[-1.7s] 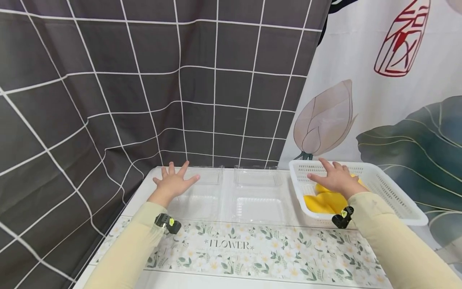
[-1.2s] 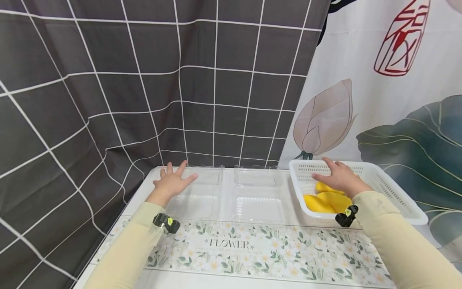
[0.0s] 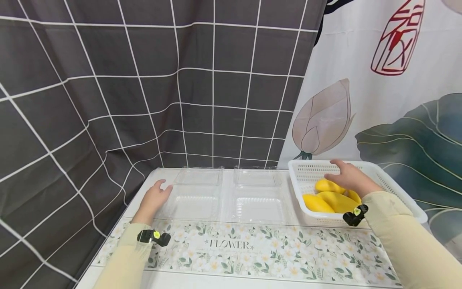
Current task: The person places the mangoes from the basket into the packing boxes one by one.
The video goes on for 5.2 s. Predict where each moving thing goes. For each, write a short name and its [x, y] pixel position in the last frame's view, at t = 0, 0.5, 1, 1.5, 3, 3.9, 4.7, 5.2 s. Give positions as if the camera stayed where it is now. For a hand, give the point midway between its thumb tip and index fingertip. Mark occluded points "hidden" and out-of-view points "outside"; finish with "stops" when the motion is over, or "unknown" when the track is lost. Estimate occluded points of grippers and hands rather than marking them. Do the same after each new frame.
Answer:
small yellow mango: [328, 186] [328, 186] [328, 186] [328, 186] [324, 186] [323, 183] [323, 178] [319, 172]
left hand: [168, 184] [166, 191] [168, 196] [168, 198] stops
right hand: [333, 170] [335, 172] [337, 175] [339, 177] [325, 187] [325, 186] [325, 183] [320, 176]

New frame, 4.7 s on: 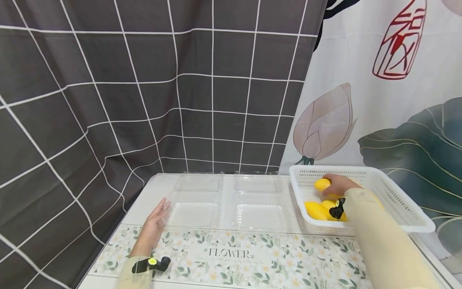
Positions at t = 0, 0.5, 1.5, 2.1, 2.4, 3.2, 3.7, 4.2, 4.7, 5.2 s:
small yellow mango: [325, 185] [321, 178] [277, 169] [242, 173] [228, 177] [202, 199] [198, 211] [196, 216] stops
right hand: [327, 188] [322, 181] [280, 172] [244, 175] [230, 179] [205, 201] [200, 212] [198, 218] [203, 211] [203, 215]

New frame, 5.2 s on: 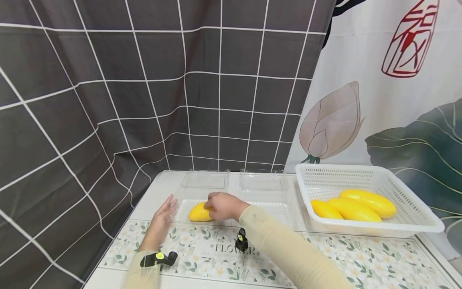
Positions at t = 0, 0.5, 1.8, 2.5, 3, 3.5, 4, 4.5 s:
small yellow mango: [201, 213] [191, 208] [190, 203] [186, 206] [184, 209] stops
right hand: [209, 212] [198, 211] [191, 209] [188, 213] [185, 217] [205, 192] [249, 168] [285, 163]

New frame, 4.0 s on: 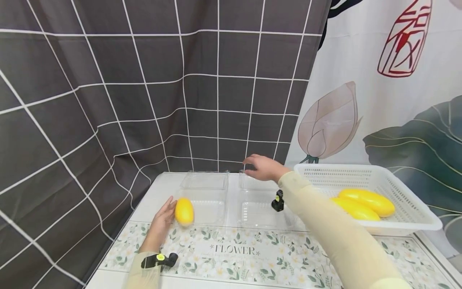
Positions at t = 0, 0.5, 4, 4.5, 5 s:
large yellow mango: [367, 201] [367, 201] hidden [354, 183] [333, 179]
right hand: [247, 168] [283, 163] unknown

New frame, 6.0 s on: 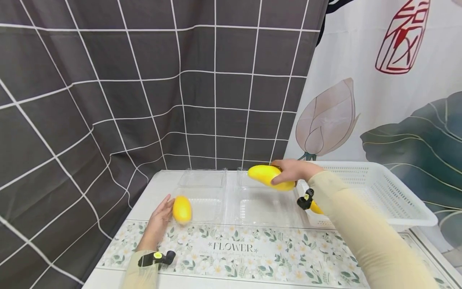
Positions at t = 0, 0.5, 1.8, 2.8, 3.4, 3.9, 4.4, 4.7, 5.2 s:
large yellow mango: [271, 177] [242, 186] [205, 196] [203, 203] [203, 205] stops
right hand: [274, 175] [244, 184] [208, 194] [206, 199] [206, 205] [214, 182] [226, 182] stops

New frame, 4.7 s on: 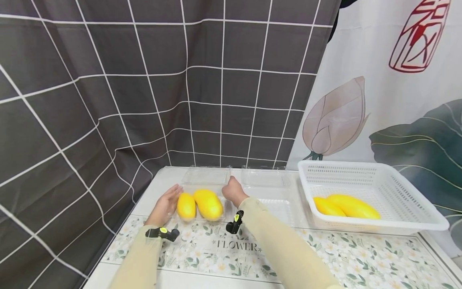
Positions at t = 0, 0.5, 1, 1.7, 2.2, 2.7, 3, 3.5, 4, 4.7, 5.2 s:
small yellow mango: [186, 206] [186, 206] [186, 206] [186, 206] [186, 206] [186, 206] [186, 206] [188, 206] [190, 198] stops
large yellow mango: [209, 205] [209, 205] [209, 205] [209, 205] [209, 205] [209, 205] [209, 205] [210, 203] [210, 194] stops
left hand: [179, 189] [178, 188] [177, 186] [177, 187] [177, 180] [172, 173] [172, 172] [174, 174] [174, 174] [179, 183] [181, 192]
right hand: [232, 183] [233, 182] [232, 181] [230, 179] [230, 169] [230, 165] [228, 165] [226, 167] [225, 172] [230, 181] [229, 189]

